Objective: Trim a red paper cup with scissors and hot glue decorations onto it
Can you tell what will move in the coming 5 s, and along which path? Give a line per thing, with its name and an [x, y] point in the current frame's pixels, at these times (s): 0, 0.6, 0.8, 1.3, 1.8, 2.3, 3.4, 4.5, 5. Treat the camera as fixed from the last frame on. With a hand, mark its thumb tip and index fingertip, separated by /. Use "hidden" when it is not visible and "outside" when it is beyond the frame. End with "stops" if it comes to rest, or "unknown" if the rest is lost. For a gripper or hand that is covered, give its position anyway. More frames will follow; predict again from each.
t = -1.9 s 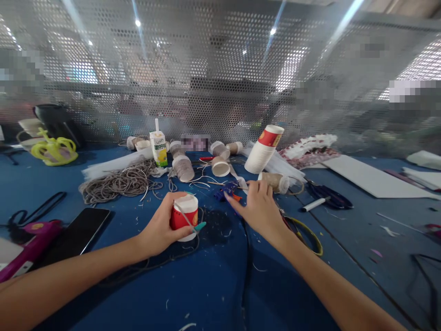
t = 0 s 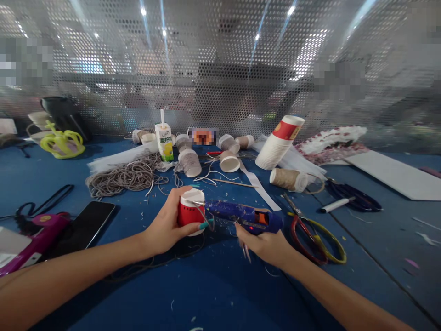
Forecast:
red paper cup with twine: [192, 211] [191, 211] [191, 206] [193, 207] [188, 200] [189, 202] [190, 207] stops
blue hot glue gun: [247, 218] [246, 219] [256, 204] [259, 194] [251, 199] [249, 201] [251, 192] [242, 230] [221, 255]
left hand: [199, 223]/[192, 190] [197, 221]/[192, 192] [195, 218]/[190, 188] [197, 220]/[191, 187] [189, 210]/[185, 182] [190, 212]/[187, 183] [190, 225]/[190, 186] unknown
right hand: [234, 224]/[248, 235] [234, 224]/[245, 241] [236, 209]/[248, 231] [237, 197]/[244, 201] [246, 200]/[235, 215] [263, 188]/[240, 198] [251, 193]/[253, 197] [242, 231]/[232, 221] [228, 253]/[215, 233]

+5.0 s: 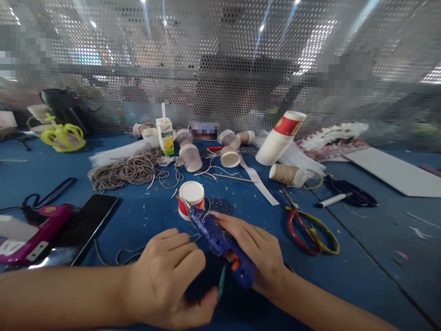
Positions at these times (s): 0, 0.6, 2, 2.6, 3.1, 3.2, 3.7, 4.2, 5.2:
blue hot glue gun: [220, 245] [213, 253] [217, 258] [219, 254] [219, 250] [218, 251] [218, 263] [217, 256] [217, 254]
left hand: [208, 280]/[197, 284] [208, 289]/[196, 296] [208, 288]/[181, 304] [210, 292]/[182, 302] [211, 281]/[187, 292] [210, 282]/[186, 294] [212, 303]/[182, 310] [206, 285]/[183, 298] [207, 285]/[185, 305]
right hand: [228, 243]/[215, 224] [226, 244]/[212, 232] [228, 242]/[221, 233] [233, 239]/[223, 232] [235, 239]/[223, 230] [234, 238]/[223, 230] [234, 247]/[220, 238] [238, 245]/[221, 234] [234, 245]/[219, 233]

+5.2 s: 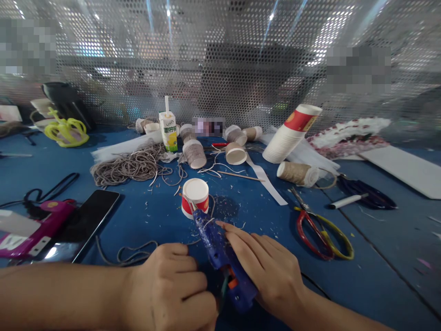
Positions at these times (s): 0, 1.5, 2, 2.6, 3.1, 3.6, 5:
left hand: [212, 290]/[188, 310] [214, 287]/[186, 310] [209, 285]/[186, 311] [216, 292]/[187, 315] [210, 287]/[186, 317] [205, 288]/[186, 319] [215, 297]/[189, 322]
right hand: [241, 248]/[224, 234] [239, 246]/[225, 234] [240, 246]/[226, 235] [243, 248]/[229, 238] [242, 251]/[225, 236] [240, 251]/[224, 235] [242, 257]/[223, 239]

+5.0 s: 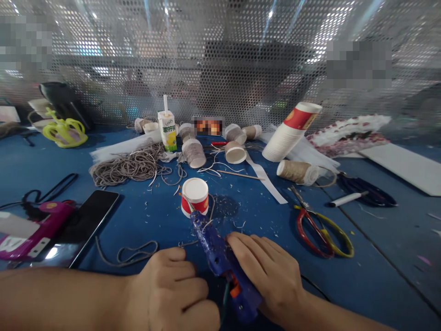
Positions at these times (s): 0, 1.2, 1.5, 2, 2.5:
red paper cup with twine: [195, 197] [195, 197] [194, 194] [199, 182] [199, 182]
blue hot glue gun: [222, 262] [190, 276] [202, 249] [213, 235] [214, 240]
left hand: [215, 297]/[189, 322] [225, 327]/[247, 275] [224, 307]/[219, 265] [226, 293]/[226, 248] [221, 288]/[229, 260]
right hand: [241, 256]/[222, 238] [218, 213]/[227, 185] [193, 212]/[202, 183] [219, 183]/[219, 161] [243, 178]/[244, 179]

